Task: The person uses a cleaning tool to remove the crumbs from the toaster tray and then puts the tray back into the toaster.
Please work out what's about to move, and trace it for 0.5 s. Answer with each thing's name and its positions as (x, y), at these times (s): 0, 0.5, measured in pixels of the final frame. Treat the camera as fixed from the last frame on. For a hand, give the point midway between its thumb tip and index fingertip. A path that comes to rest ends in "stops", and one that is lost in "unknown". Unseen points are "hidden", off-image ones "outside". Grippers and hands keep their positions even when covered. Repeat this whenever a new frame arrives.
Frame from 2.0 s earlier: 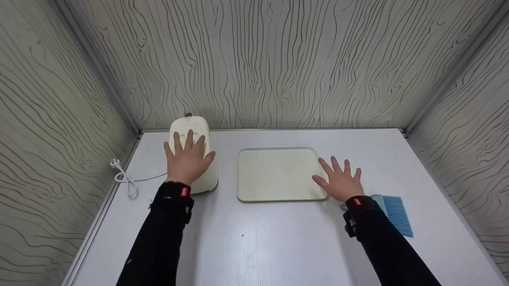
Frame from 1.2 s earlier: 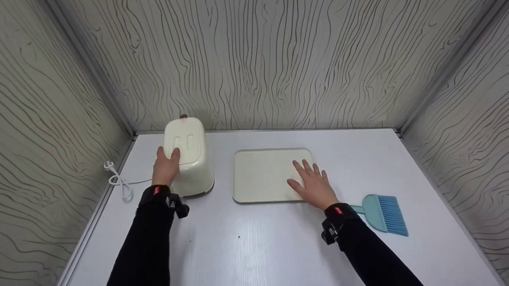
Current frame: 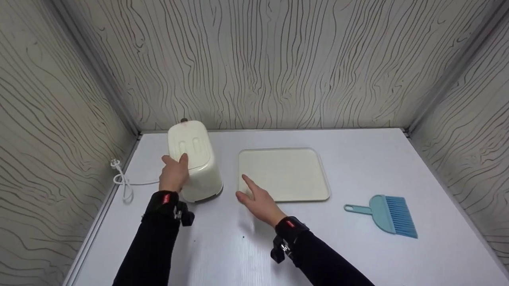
right hand: (247, 190) (234, 192)

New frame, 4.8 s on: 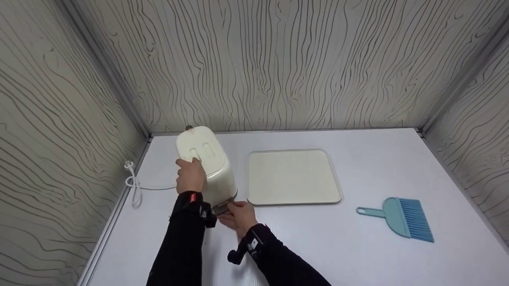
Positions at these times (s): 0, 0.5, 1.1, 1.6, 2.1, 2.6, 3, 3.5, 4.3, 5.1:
metal crumb tray: (221, 209) (223, 209) (226, 210) (227, 212) (228, 214) (231, 216) (231, 218) (233, 219) (236, 222) (238, 224)
right hand: (235, 211) (235, 215) (239, 219) (241, 223) (243, 227) (247, 231) (249, 234) (252, 235) (259, 239) (263, 244)

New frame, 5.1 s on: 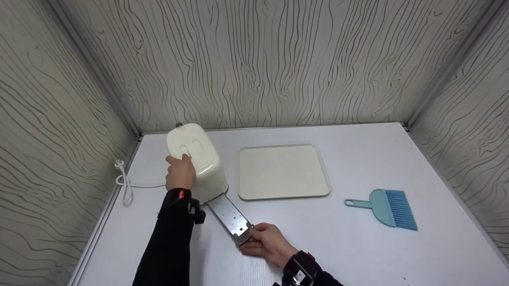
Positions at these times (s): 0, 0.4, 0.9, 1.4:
metal crumb tray: (230, 218) (232, 220) (238, 221) (251, 206)
right hand: (255, 237) (256, 239) (263, 241) (275, 229)

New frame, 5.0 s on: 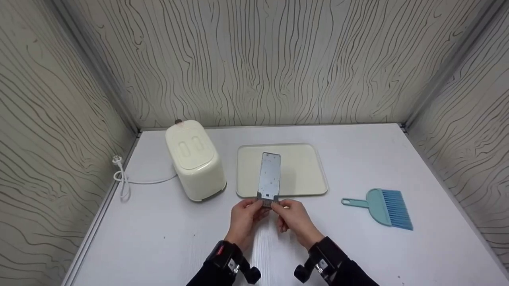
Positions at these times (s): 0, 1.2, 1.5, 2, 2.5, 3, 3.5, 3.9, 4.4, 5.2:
metal crumb tray: (270, 180) (261, 178) (261, 178) (260, 179) (260, 180) (259, 180) (259, 177) (258, 174) (254, 177) (261, 186)
blue hand brush: (383, 207) (383, 207) (383, 207) (384, 208) (390, 204) (363, 181) (344, 167) (316, 154) (281, 151) (262, 159)
left hand: (269, 207) (259, 205) (259, 205) (258, 206) (258, 206) (257, 205) (256, 201) (253, 197) (250, 193) (254, 193)
right hand: (278, 214) (363, 204) (367, 211) (371, 210) (373, 204) (372, 188) (353, 170) (333, 153) (301, 150) (280, 157)

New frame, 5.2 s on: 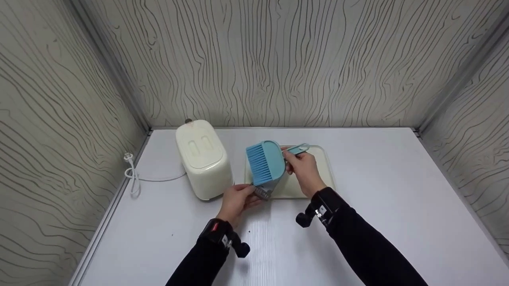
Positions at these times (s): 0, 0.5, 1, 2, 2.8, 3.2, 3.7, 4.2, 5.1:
blue hand brush: (270, 160) (275, 157) (282, 150) (282, 150) (265, 165) (269, 165) (277, 160) (284, 155) (289, 148)
right hand: (289, 159) (291, 155) (298, 152) (301, 152) (285, 162) (286, 159) (293, 156) (300, 155) (309, 149)

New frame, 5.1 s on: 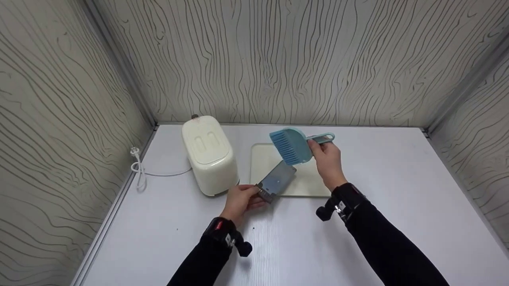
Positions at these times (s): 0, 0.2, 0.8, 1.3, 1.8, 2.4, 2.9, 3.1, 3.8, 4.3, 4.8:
metal crumb tray: (276, 181) (275, 182) (267, 193) (267, 195) (271, 189) (274, 185) (275, 183) (275, 182) (277, 183) (275, 185) (271, 191)
blue hand brush: (295, 145) (291, 150) (278, 165) (276, 169) (283, 165) (289, 161) (293, 158) (294, 154) (293, 149) (285, 154) (274, 162)
right hand: (315, 147) (312, 150) (299, 161) (294, 163) (300, 161) (305, 158) (310, 157) (311, 155) (310, 150) (304, 154) (296, 160)

